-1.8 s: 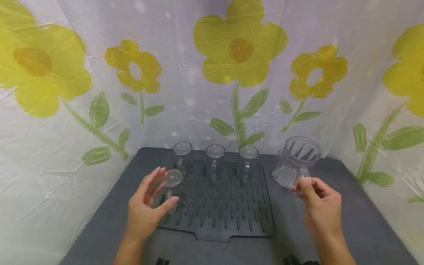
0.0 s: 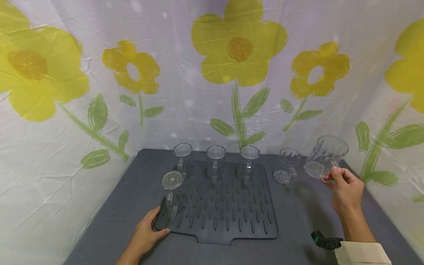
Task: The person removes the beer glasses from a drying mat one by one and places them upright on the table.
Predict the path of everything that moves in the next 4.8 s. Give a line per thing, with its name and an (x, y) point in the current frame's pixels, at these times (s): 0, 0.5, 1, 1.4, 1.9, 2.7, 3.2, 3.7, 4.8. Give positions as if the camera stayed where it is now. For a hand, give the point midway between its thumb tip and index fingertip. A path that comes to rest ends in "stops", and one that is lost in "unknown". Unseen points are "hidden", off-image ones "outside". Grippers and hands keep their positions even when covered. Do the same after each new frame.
clear beer mug with handle: (326, 157) (323, 160) (319, 166) (317, 168) stops
right hand: (326, 170) (323, 171) (321, 175) (319, 177) (318, 177) (331, 177) (338, 174) (331, 171) (263, 174)

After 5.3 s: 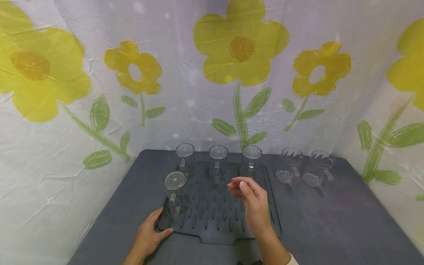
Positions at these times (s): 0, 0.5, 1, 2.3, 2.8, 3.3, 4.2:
clear beer mug with handle: (178, 191) (178, 191) (178, 191) (177, 190) (177, 190) (180, 190) (198, 188)
right hand: (233, 182) (208, 190) (187, 198) (165, 203) (164, 206) (168, 205) (188, 206)

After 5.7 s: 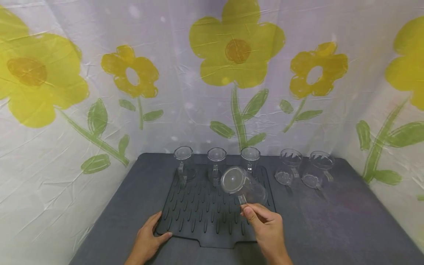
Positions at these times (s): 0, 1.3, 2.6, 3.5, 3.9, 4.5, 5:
clear beer mug with handle: (244, 186) (255, 192) (245, 199) (242, 198) stops
left hand: (164, 221) (168, 208) (219, 194) (218, 195) (217, 197) (220, 204) (221, 205)
right hand: (239, 207) (243, 214) (232, 224) (252, 212) (251, 211) (254, 204) (245, 208)

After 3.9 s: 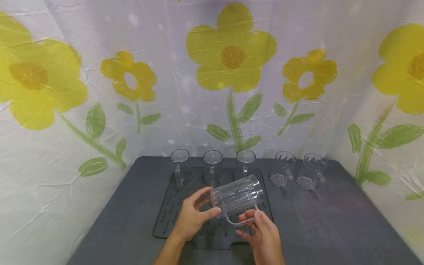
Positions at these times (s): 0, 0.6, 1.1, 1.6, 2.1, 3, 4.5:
clear beer mug with handle: (237, 197) (237, 195) (236, 195) (237, 194) (248, 189) (273, 190) (304, 198)
left hand: (213, 198) (216, 204) (217, 205) (216, 204) (202, 202) (171, 204) unknown
right hand: (246, 211) (248, 203) (239, 207) (235, 213) (244, 211) (271, 210) (302, 216)

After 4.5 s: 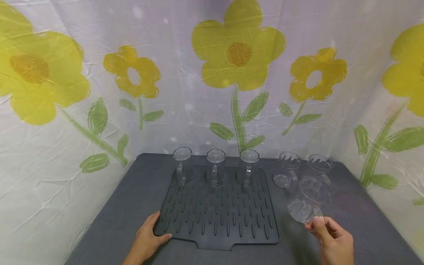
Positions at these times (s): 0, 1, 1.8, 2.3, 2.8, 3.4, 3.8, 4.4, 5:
clear beer mug with handle: (309, 200) (323, 202) (354, 191) (359, 183) (352, 179) (345, 179) stops
right hand: (308, 218) (326, 218) (360, 207) (364, 196) (356, 188) (348, 186) (349, 187) (357, 186) (378, 174)

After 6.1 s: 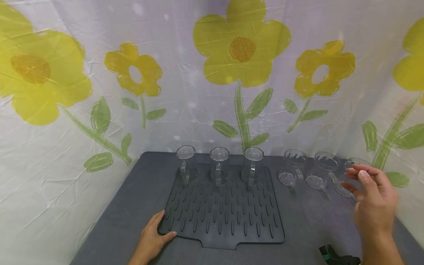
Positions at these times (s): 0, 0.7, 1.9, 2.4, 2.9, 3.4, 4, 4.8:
clear beer mug with handle: (252, 165) (252, 165) (252, 165) (252, 164) (252, 164) (256, 166) (261, 168) (265, 182)
right hand: (351, 167) (297, 165) (250, 170) (246, 170) (245, 172) (248, 176) (254, 179) (260, 198)

